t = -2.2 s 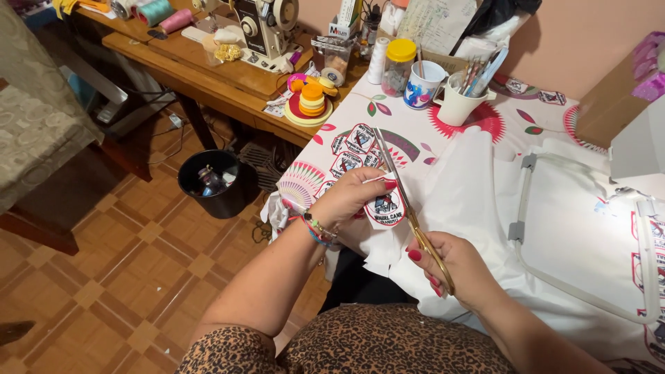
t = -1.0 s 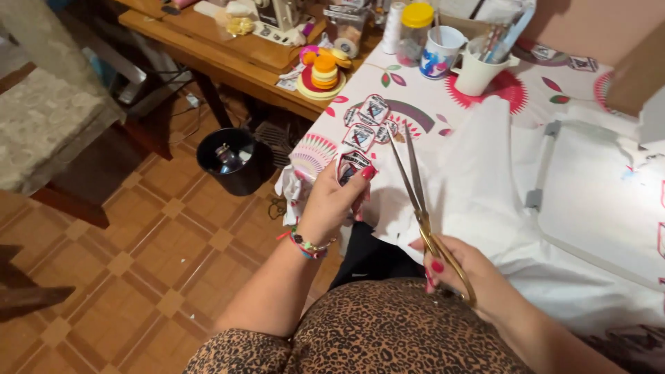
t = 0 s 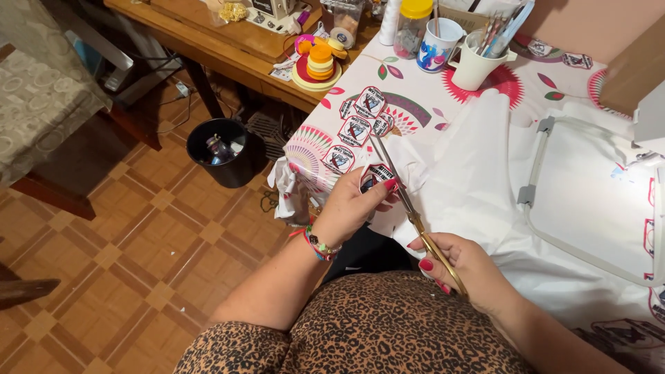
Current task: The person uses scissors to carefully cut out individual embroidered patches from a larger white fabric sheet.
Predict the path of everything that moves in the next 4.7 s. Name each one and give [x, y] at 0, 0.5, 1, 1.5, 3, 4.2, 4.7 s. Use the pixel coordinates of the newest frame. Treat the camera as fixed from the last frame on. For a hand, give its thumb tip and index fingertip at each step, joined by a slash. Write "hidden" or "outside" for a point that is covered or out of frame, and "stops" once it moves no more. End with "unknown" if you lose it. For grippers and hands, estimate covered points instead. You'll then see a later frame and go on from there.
large gold-handled scissors: [412, 216] [413, 217] [412, 214] [414, 213] [414, 202] [416, 213] [416, 216]
red-bordered embroidered patch: [378, 181] [379, 182] [383, 183] [386, 184] [391, 172] [387, 185] [384, 182]
left hand: [391, 183]/[391, 190] [390, 184]/[387, 194] [393, 183]/[392, 189] [396, 185]/[398, 188] [403, 168]/[402, 184] [400, 181]/[390, 196] [398, 178]/[388, 195]
right hand: [420, 260]/[412, 249] [418, 262]/[411, 252] [415, 262]/[408, 251] [416, 259]/[409, 250] [406, 235]/[413, 246] [419, 259]/[413, 250] [419, 262]/[413, 252]

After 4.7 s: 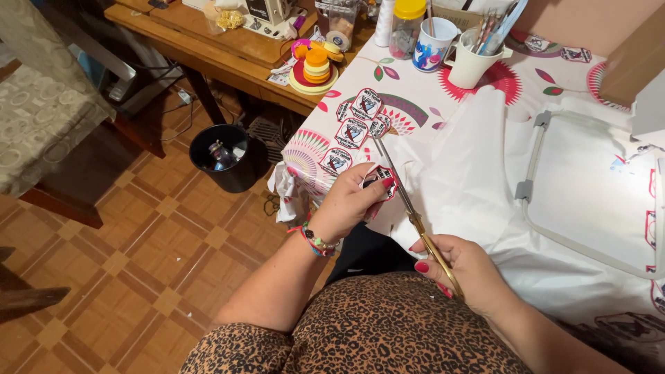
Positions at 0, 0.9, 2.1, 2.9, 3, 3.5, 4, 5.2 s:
left hand: [392, 180]/[383, 197] [399, 189]/[389, 195] [395, 181]/[393, 193] [389, 179]/[383, 187] [391, 185]/[384, 192] [394, 191]/[386, 198] [393, 185]/[392, 190] [400, 180]/[401, 182]
right hand: [418, 263]/[412, 253] [417, 265]/[415, 253] [417, 256]/[413, 253] [422, 263]/[409, 254] [423, 267]/[413, 254] [425, 265]/[414, 257] [421, 263]/[412, 256] [413, 242]/[416, 250]

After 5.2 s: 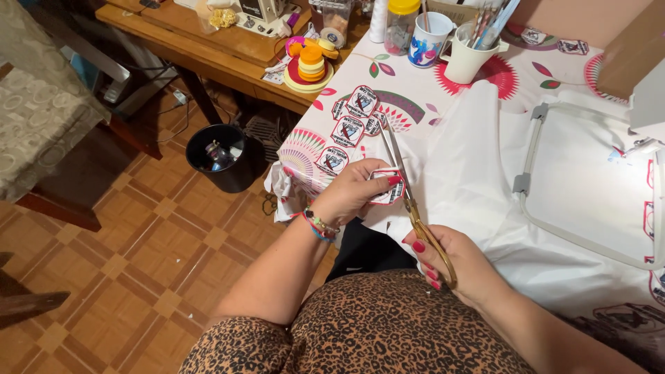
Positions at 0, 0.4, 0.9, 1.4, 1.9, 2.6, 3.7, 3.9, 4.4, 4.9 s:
large gold-handled scissors: [410, 205] [443, 179] [458, 186] [467, 177] [414, 226] [417, 226] [420, 226] [420, 226] [421, 226] [424, 221]
red-bordered embroidered patch: [386, 187] [391, 215] [400, 227] [400, 219] [370, 185] [376, 189] [385, 199] [386, 199] [385, 198] [396, 211]
left hand: [397, 179]/[397, 181] [402, 221]/[400, 192] [396, 185]/[400, 200] [402, 220]/[406, 206] [384, 184]/[390, 163] [389, 187]/[399, 180] [398, 197]/[404, 191] [399, 197]/[404, 192] [392, 189]/[398, 184] [405, 199]/[406, 205]
right hand: [410, 242]/[414, 250] [421, 228]/[422, 218] [419, 237]/[435, 210] [421, 228]/[438, 204] [417, 273]/[407, 254] [420, 273]/[414, 260] [424, 270]/[417, 261] [424, 269]/[417, 263] [423, 272]/[419, 263] [427, 267]/[417, 255]

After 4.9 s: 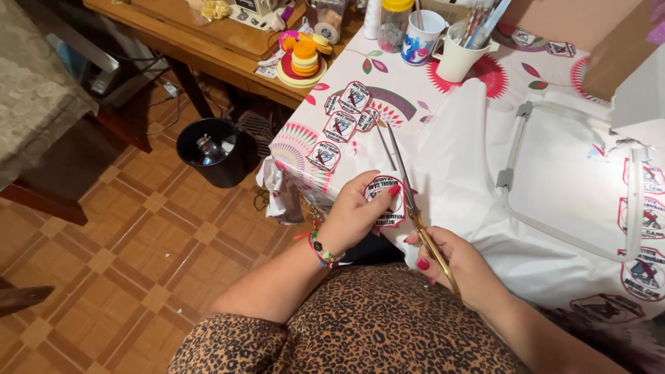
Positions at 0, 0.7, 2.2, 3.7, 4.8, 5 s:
large gold-handled scissors: [414, 213] [415, 218] [415, 225] [416, 231] [426, 184] [430, 155]
red-bordered embroidered patch: [386, 202] [382, 205] [376, 206] [367, 207] [374, 155] [379, 129]
left hand: [395, 189]/[396, 196] [395, 192]/[391, 202] [391, 195]/[391, 201] [381, 195]/[382, 200] [393, 149]/[393, 155] [394, 122]/[391, 126]
right hand: [415, 257]/[406, 245] [416, 263]/[410, 253] [419, 272]/[413, 258] [422, 278]/[418, 263] [429, 228]/[429, 225] [435, 191]/[443, 201]

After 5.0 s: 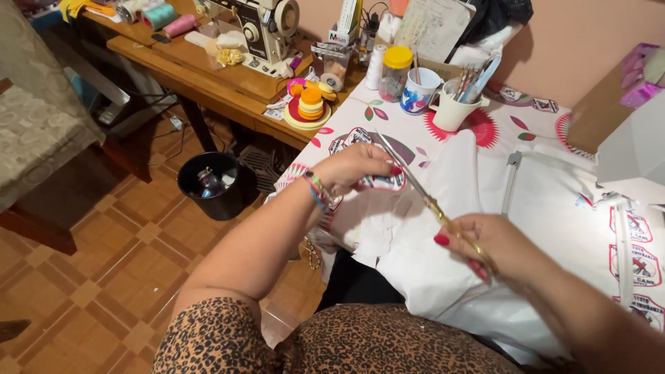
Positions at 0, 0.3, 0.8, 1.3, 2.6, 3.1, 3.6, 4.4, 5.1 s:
large gold-handled scissors: [431, 204] [451, 153] [433, 179] [431, 248] [445, 260] [451, 252] [480, 220] [474, 226] [469, 220]
red-bordered embroidered patch: [382, 177] [399, 174] [400, 228] [341, 186] [345, 221] [357, 218] [367, 210] [369, 215] [373, 214]
left hand: [397, 171]/[394, 174] [405, 160]/[408, 164] [393, 226]/[389, 229] [334, 192]/[330, 209] [353, 208]/[339, 226] [359, 218]/[352, 227] [355, 223]/[359, 221] [353, 218]/[368, 214] [357, 217]/[367, 211]
right hand: [436, 238]/[443, 248] [439, 194]/[443, 204] [420, 235]/[426, 212] [439, 295]/[462, 256] [470, 298]/[483, 263] [476, 292]/[488, 255] [483, 263]/[498, 238] [510, 259]/[517, 224] [508, 255]/[512, 222]

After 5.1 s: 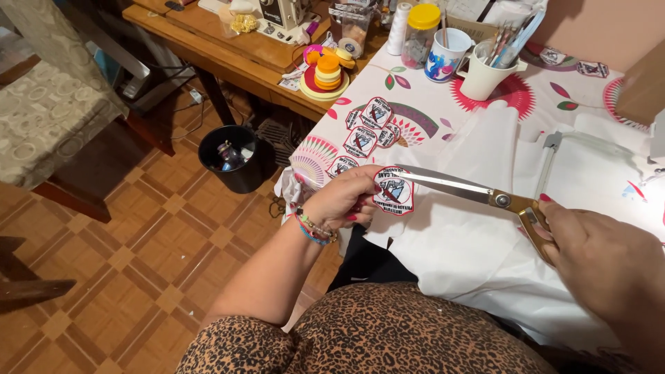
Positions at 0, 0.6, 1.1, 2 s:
large gold-handled scissors: [498, 198] [497, 198] [494, 195] [419, 222]
red-bordered embroidered patch: [393, 190] [401, 170] [388, 171] [396, 178]
left hand: [376, 193]/[387, 187] [387, 172]/[390, 170] [375, 170]/[393, 164] [388, 199]/[394, 163]
right hand: [541, 237]/[547, 201] [512, 249]/[527, 231] [512, 237]/[525, 231] [417, 257]/[422, 269]

